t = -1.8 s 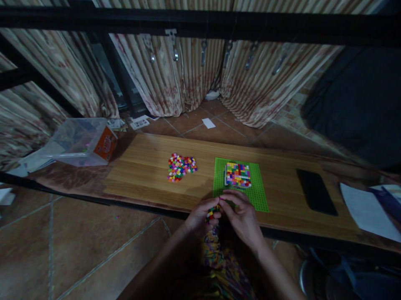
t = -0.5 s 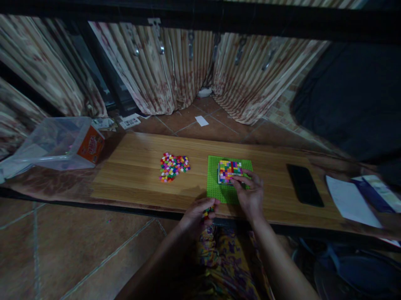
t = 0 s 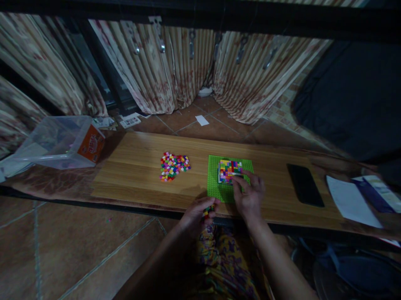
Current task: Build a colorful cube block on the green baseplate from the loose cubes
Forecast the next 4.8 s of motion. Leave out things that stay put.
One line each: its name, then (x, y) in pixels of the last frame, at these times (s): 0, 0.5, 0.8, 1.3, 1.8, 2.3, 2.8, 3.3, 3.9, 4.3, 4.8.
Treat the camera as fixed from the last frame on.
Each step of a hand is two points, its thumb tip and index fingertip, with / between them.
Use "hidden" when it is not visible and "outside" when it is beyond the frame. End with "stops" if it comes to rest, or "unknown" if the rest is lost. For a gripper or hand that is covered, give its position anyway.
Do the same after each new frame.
small yellow cube: hidden hidden hidden hidden hidden hidden (219, 204) (239, 190) (241, 181) (244, 181) hidden
left hand: (217, 199)/(219, 202) (212, 194)/(218, 201) (209, 192)/(216, 200) (211, 193)/(214, 201) (210, 192)/(216, 201) (218, 197)/(217, 202) (218, 196)/(217, 202) (214, 195)/(212, 198) stops
right hand: (234, 182)/(232, 179) (236, 184)/(232, 179) (222, 198)/(217, 192) (215, 205)/(209, 203) (220, 201)/(216, 201) (220, 201)/(218, 201) (220, 201)/(219, 198) (239, 191)/(237, 189) (242, 183)/(241, 182) (246, 183)/(244, 181) (233, 182)/(233, 180)

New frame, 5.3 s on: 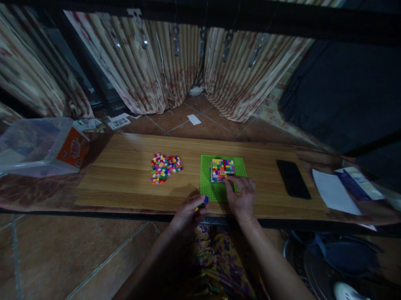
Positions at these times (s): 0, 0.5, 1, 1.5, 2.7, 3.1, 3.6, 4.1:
small blue cube: (206, 200) (206, 200) (206, 200) (207, 199) (208, 199) (222, 194) (236, 184) (232, 179)
right hand: (226, 180)/(226, 179) (223, 180)/(223, 179) (235, 174)/(238, 167) (228, 174)/(233, 168) (209, 202)/(205, 198) (223, 199)/(220, 192) (238, 190)/(236, 183) (234, 180)/(232, 179)

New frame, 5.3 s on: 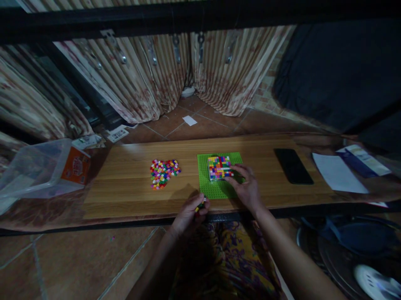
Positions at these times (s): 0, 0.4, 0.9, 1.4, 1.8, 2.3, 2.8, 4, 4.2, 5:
small green cube: hidden hidden hidden hidden (206, 196) (222, 185) (224, 173) hidden hidden hidden
right hand: (227, 176)/(229, 167) (228, 172)/(230, 164) (229, 176)/(228, 170) (206, 197)/(202, 197) (208, 195)/(204, 197) (224, 186)/(225, 181) (226, 177)/(223, 175) (221, 175)/(220, 171) (221, 176)/(220, 172) (205, 200)/(201, 198)

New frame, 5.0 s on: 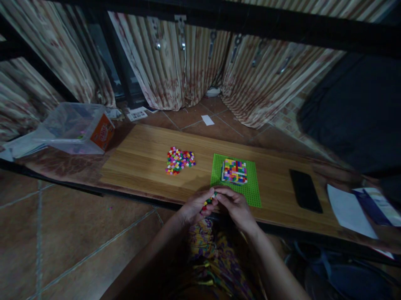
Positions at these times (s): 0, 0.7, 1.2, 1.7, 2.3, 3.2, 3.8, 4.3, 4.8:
small white cube: (214, 195) (214, 196) (213, 195) (214, 194) (214, 193) (217, 193) (225, 184) (229, 175) hidden
right hand: (218, 195)/(213, 193) (236, 180)/(230, 178) (235, 178)/(231, 179) (235, 180)/(229, 179) (219, 192)/(214, 189) (218, 196)/(217, 194) (228, 186)/(225, 185) (231, 177)/(229, 178) (233, 182)/(227, 178)

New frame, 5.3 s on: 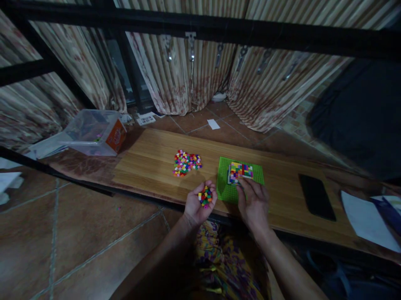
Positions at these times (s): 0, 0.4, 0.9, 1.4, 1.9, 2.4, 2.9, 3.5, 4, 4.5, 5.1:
small pink cube: hidden hidden (212, 207) (236, 177) (234, 177) hidden hidden hidden hidden hidden hidden
left hand: (206, 184)/(208, 183) (207, 182)/(213, 182) (201, 180)/(211, 182) (200, 182)/(208, 180) (200, 181)/(209, 180) (201, 181)/(210, 180) (198, 180)/(213, 179) (200, 180)/(211, 181) (198, 179)/(214, 179) (199, 179)/(214, 179) (209, 181)/(211, 184)
right hand: (239, 189)/(235, 181) (209, 209)/(207, 203) (215, 210)/(210, 206) (240, 184)/(236, 181) (237, 181)/(234, 179) (236, 183)/(233, 181) (225, 189)/(220, 182) (207, 189)/(202, 184) (219, 193)/(214, 187) (224, 188)/(222, 186) (234, 179)/(232, 181)

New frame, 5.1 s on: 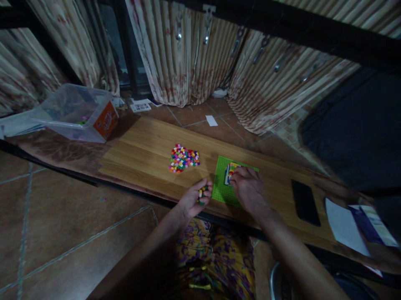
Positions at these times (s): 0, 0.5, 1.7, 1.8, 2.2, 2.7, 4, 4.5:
handful of small colorful cubes: (202, 194) hidden (220, 198) (225, 199) (230, 205) (212, 230) (218, 247) (223, 252)
small dark green cube: hidden hidden hidden hidden (248, 218) (246, 241) (289, 222) (261, 170)
left hand: (207, 181)/(210, 184) (223, 178)/(225, 182) (220, 182)/(229, 183) (225, 184)/(236, 185) (229, 190)/(241, 189) (215, 215)/(221, 214) (223, 229)/(230, 231) (230, 237)/(235, 248)
right hand: (233, 180)/(230, 182) (233, 181)/(231, 184) (227, 215)/(225, 203) (228, 217)/(224, 207) (253, 224)/(244, 215) (255, 249)/(240, 234) (301, 232)/(287, 217) (263, 172)/(258, 172)

